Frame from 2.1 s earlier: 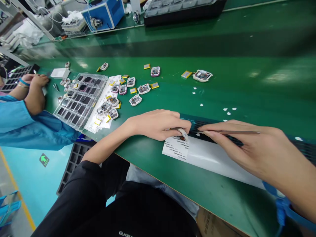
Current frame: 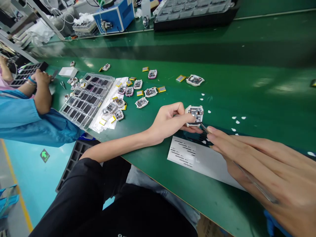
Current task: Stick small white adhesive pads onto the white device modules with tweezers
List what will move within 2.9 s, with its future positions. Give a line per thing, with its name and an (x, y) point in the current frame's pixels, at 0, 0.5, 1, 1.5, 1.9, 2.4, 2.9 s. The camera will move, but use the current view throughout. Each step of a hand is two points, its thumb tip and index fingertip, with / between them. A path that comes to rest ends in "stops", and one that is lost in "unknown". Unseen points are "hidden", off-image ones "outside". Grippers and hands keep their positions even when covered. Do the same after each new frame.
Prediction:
metal tweezers: (236, 163) (231, 164) (237, 163) (237, 162) (238, 164) (238, 165) (228, 162)
white device module with yellow battery: (195, 115) (195, 117) (201, 113) (195, 112) (210, 81) (207, 75) (207, 75)
left hand: (198, 117)/(180, 118) (217, 118)/(180, 120) (224, 118)/(192, 116) (205, 120)/(192, 110) (214, 96)/(211, 76) (188, 105)/(196, 106) (191, 110)/(196, 104)
right hand: (222, 151)/(212, 139) (221, 153)/(208, 138) (222, 151)/(216, 138) (222, 143)/(225, 133) (217, 142)/(225, 136) (216, 143)/(226, 138) (218, 145)/(211, 139)

